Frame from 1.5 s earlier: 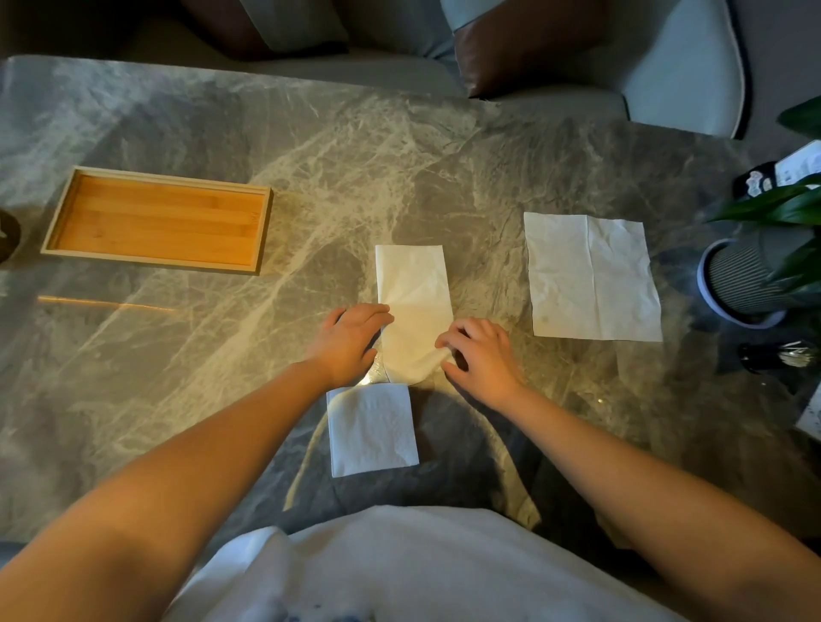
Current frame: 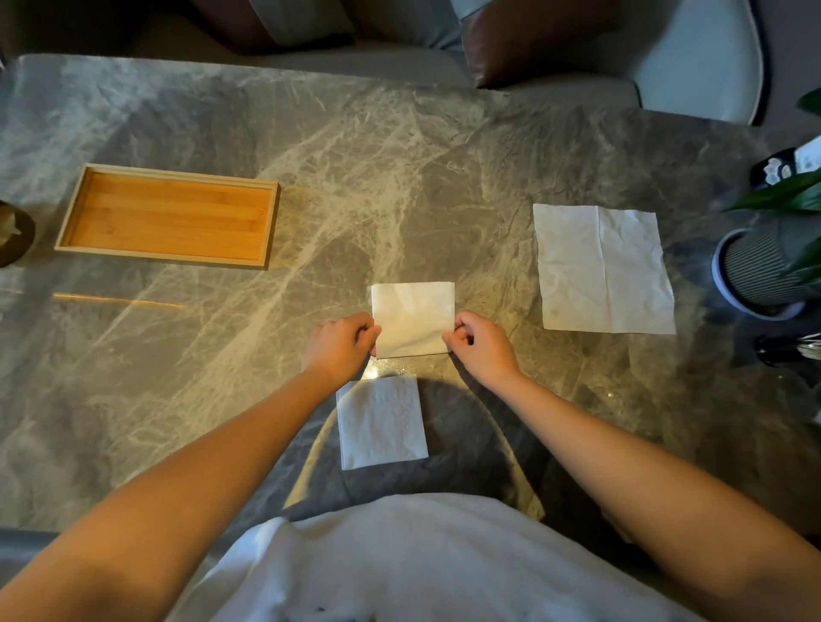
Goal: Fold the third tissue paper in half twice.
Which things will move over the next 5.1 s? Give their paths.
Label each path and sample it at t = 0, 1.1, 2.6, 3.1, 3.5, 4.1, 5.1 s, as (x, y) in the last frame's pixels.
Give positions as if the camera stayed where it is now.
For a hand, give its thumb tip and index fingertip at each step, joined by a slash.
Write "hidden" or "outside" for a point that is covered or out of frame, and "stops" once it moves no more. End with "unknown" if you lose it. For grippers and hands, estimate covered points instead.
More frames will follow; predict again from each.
white tissue paper: (413, 318) (408, 320) (410, 321) (414, 319) (417, 331) (382, 422) (382, 425)
left hand: (374, 326)/(372, 344) (394, 336)/(387, 302) (396, 327)/(390, 330) (376, 326)/(391, 322) (372, 332)/(389, 339) (342, 424)/(340, 441) (328, 421)/(345, 408)
right hand: (444, 334)/(452, 340) (423, 335)/(420, 302) (440, 349)/(432, 302) (438, 348)/(432, 301) (449, 334)/(443, 327) (418, 408)/(420, 416) (423, 410)/(422, 415)

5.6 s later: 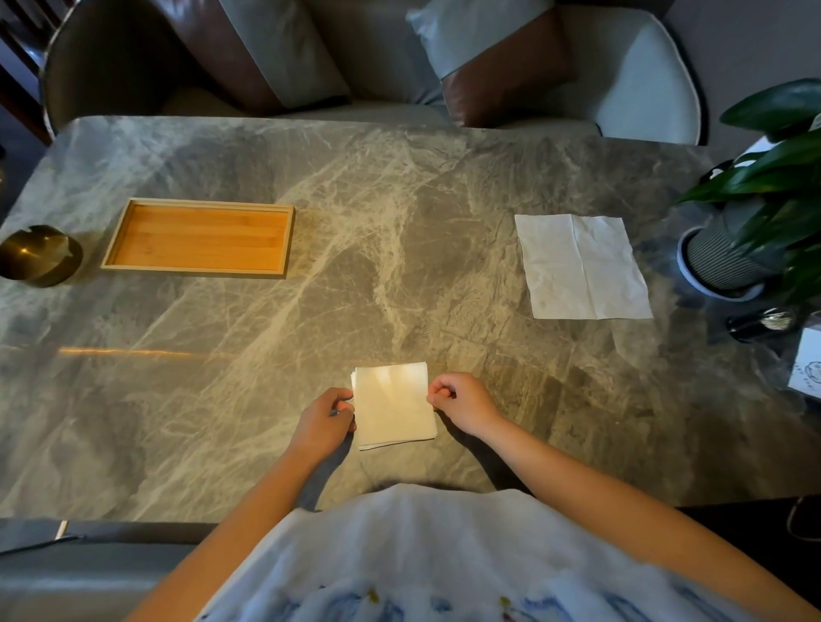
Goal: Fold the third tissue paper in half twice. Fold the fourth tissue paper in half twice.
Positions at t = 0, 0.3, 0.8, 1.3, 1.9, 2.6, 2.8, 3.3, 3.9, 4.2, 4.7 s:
white tissue paper: (393, 404) (394, 404) (393, 405) (394, 406) (392, 407) (396, 407) (409, 401) (395, 401) stops
white tissue paper: (581, 267) (581, 267) (581, 267) (581, 267) (581, 267) (581, 267) (581, 267) (581, 267) (577, 267) (575, 298) (579, 333)
left hand: (343, 406)/(355, 397) (342, 408)/(357, 397) (345, 407)/(361, 397) (378, 423)/(371, 360) (373, 442)/(360, 371) (387, 421)/(366, 353) (441, 399)/(421, 337) (567, 352)/(557, 296) (566, 346)/(562, 299) (549, 346)/(553, 325) (541, 400)/(541, 357)
right hand: (428, 396)/(429, 402) (431, 394)/(432, 400) (429, 396)/(430, 401) (417, 429)/(403, 374) (419, 434)/(406, 375) (447, 415)/(445, 371) (492, 400)/(489, 362) (612, 359)/(615, 324) (634, 339)/(637, 299) (649, 349)/(636, 332) (657, 370)/(647, 370)

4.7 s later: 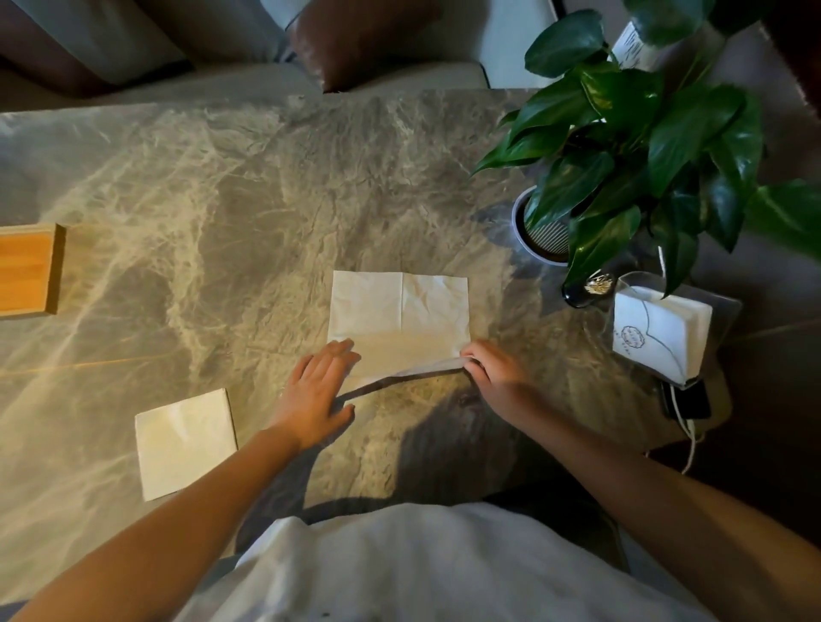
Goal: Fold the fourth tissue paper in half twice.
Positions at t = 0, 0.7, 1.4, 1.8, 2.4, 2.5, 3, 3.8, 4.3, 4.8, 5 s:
white tissue paper: (399, 327) (395, 349) (392, 362) (391, 365) (393, 363) (393, 364) (385, 350) (375, 360) (375, 367) stops
left hand: (355, 408)/(356, 360) (346, 396)/(333, 367) (332, 394)/(323, 372) (329, 398)/(320, 372) (380, 406)/(381, 394) (371, 402)/(370, 393) (367, 391)/(366, 375) (364, 428)/(359, 373) (340, 394)/(345, 383) (344, 403)/(341, 401) (344, 400)/(335, 401)
right hand: (467, 360)/(462, 360) (459, 369)/(459, 363) (455, 375)/(464, 372) (456, 378)/(464, 376) (399, 399)/(405, 392) (406, 396)/(415, 390) (409, 397)/(409, 408) (413, 399)/(414, 395) (413, 423)/(408, 396) (419, 406)/(413, 401) (412, 397)/(412, 384)

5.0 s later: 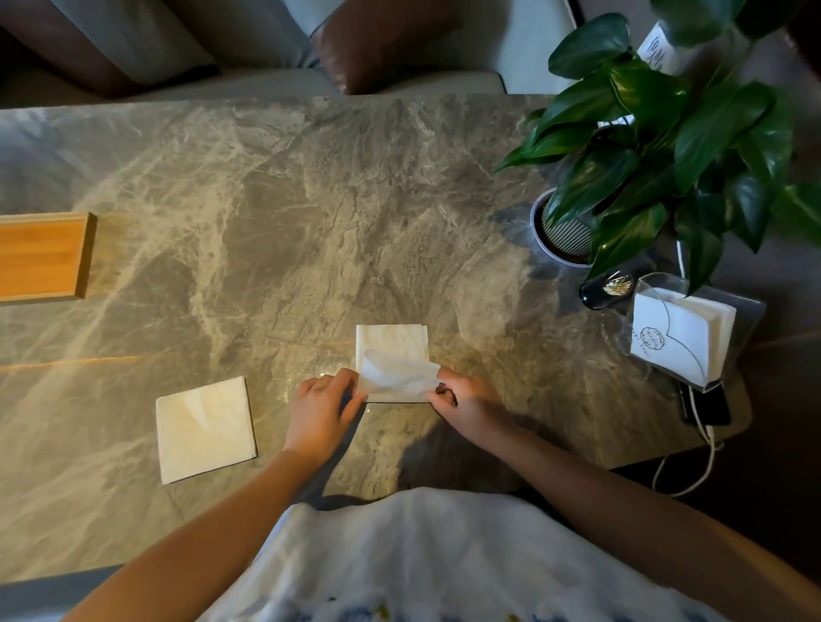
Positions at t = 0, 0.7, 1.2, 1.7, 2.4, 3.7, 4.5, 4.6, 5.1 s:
white tissue paper: (394, 364) (400, 365) (399, 367) (398, 367) (395, 368) (399, 369) (247, 415) (225, 421) (208, 422)
left hand: (360, 392)/(352, 392) (358, 384)/(356, 373) (356, 388)/(357, 375) (360, 390)/(355, 375) (374, 389)/(369, 344) (386, 373)/(375, 380) (201, 430)/(210, 418) (175, 433)/(178, 426) (164, 427)/(162, 411)
right hand: (428, 392)/(428, 379) (429, 381)/(437, 385) (428, 379)/(436, 383) (430, 375)/(438, 375) (409, 396)/(409, 343) (424, 397)/(416, 349) (271, 413)/(267, 413) (251, 420)/(249, 415) (238, 423)/(249, 418)

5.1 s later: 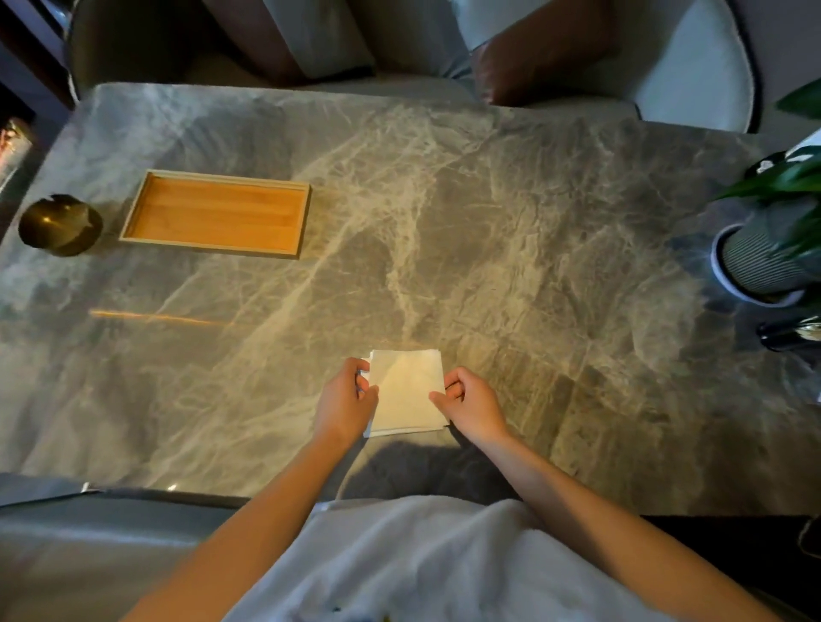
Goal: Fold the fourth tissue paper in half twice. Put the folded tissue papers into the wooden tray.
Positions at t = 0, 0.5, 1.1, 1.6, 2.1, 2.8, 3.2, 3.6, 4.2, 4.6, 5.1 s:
white tissue paper: (407, 390) (401, 392) (402, 396) (402, 396) (405, 396) (393, 372) (318, 296) (271, 225) (263, 214) (264, 215) (271, 215)
left hand: (371, 386)/(371, 372) (367, 406)/(358, 382) (366, 410)/(359, 391) (374, 405)/(363, 396) (383, 401)/(368, 392) (365, 366)/(380, 359) (291, 283)/(299, 277) (239, 215)/(244, 210) (235, 198)/(246, 198) (239, 193)/(232, 190) (242, 192)/(235, 190)
right hand: (428, 396)/(441, 393) (429, 399)/(443, 399) (433, 401)/(441, 406) (424, 398)/(441, 391) (428, 399)/(443, 390) (412, 373)/(416, 367) (351, 300)/(344, 298) (306, 204)/(284, 220) (286, 182)/(275, 206) (283, 180)/(273, 203) (285, 179)/(283, 202)

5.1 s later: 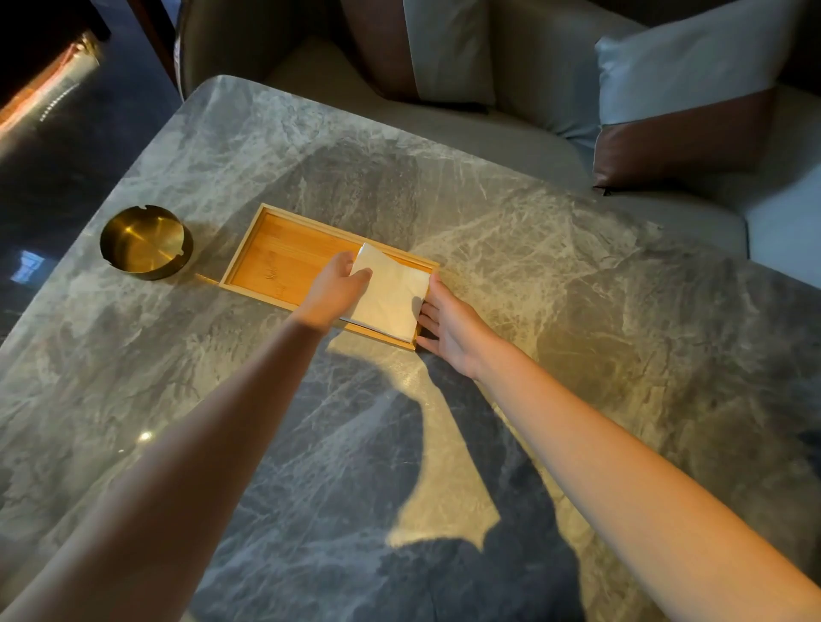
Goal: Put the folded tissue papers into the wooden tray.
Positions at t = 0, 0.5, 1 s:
right hand: (427, 275)/(408, 287) (437, 280)/(422, 298) (436, 271)/(418, 289)

